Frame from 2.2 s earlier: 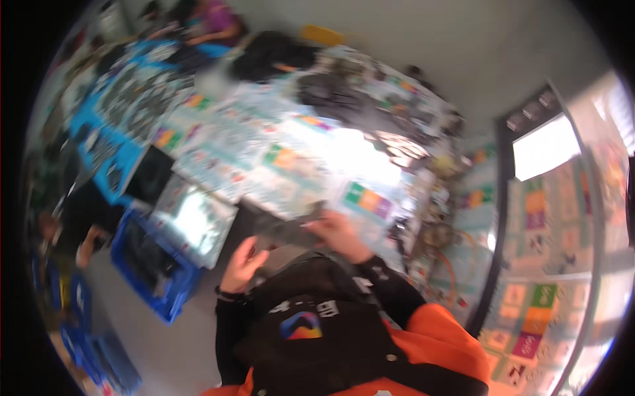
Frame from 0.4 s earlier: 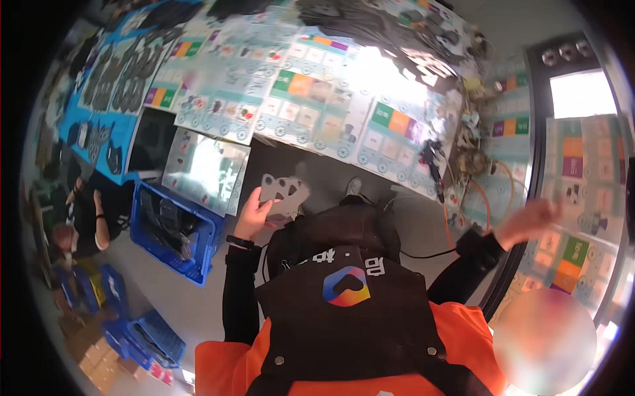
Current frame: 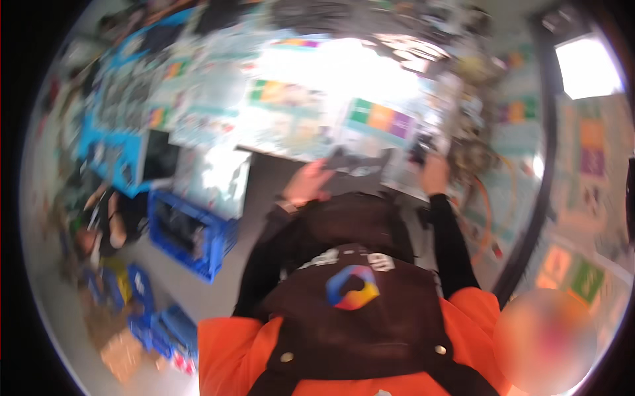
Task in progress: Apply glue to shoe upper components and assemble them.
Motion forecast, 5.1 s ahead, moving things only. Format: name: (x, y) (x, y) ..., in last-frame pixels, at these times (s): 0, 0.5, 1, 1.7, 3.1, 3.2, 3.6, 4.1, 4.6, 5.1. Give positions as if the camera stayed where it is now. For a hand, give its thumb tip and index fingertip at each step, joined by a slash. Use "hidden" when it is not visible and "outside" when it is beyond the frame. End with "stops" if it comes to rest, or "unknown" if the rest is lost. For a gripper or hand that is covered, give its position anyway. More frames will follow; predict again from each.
dark grey shoe upper piece with cutouts: (355, 171) (370, 145) (383, 136) stops
left hand: (332, 175)/(331, 163) (351, 155)/(350, 149) (365, 147)/(364, 151) (306, 138)/(297, 130) (218, 311)/(175, 288) (283, 206)/(261, 168) (352, 186)/(350, 181) (360, 151)/(353, 144) (366, 151)/(359, 148) (312, 152)/(297, 131)
right hand: (421, 167)/(430, 159) (430, 163)/(435, 145) (420, 163)/(420, 156) (430, 158)/(439, 144) (377, 151)/(367, 111) (394, 149)/(388, 120) (427, 170)/(436, 150) (425, 169)/(433, 148) (423, 168)/(433, 148) (424, 170)/(431, 152)

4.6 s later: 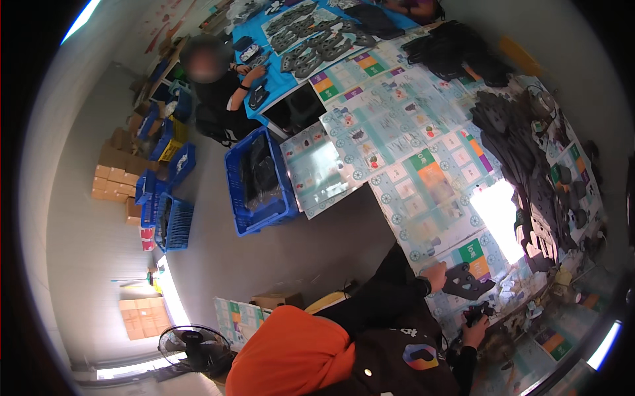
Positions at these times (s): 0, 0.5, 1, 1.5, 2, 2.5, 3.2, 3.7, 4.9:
glue spray gun with hose: (477, 314) (475, 312) (480, 324) (461, 307) (457, 301) (457, 300) (460, 302) (467, 303) (484, 305)
left hand: (444, 278)/(442, 271) (438, 304)/(446, 285) (440, 278)/(437, 269) (442, 284)/(432, 283) (443, 282)/(433, 283) unknown
right hand: (464, 322)/(484, 314) (463, 324)/(480, 317) (471, 329)/(475, 325) (455, 315)/(457, 309) (453, 310)/(453, 306) (452, 310)/(453, 307) (454, 310)/(456, 307) (462, 312)/(461, 311) (476, 311)/(477, 307)

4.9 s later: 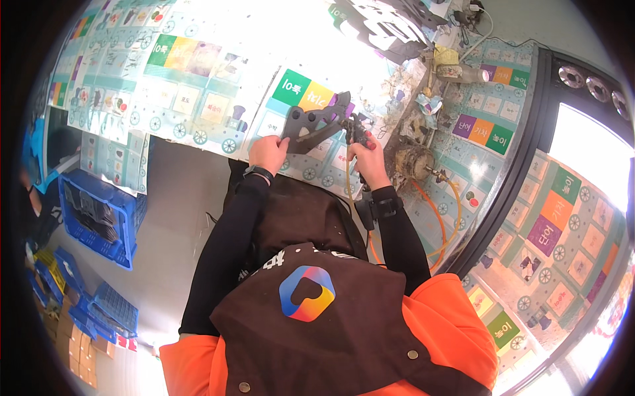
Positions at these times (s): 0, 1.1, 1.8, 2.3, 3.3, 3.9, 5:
dark grey shoe upper piece with cutouts: (315, 124) (314, 124) (315, 123) (315, 123) (316, 123) (315, 114) (97, 96)
glue spray gun with hose: (358, 133) (350, 136) (339, 137) (333, 143) (324, 146) (367, 139) (356, 145)
left hand: (288, 140)/(279, 149) (288, 140)/(279, 149) (288, 140)/(279, 148) (288, 140)/(280, 148) (289, 139)/(281, 147) (291, 125)/(285, 121) (100, 126)/(92, 124)
right hand: (353, 145)/(351, 140) (348, 151)/(346, 148) (339, 152)/(337, 148) (333, 158)/(331, 152) (323, 160)/(321, 152) (362, 156)/(366, 149) (352, 160)/(361, 142)

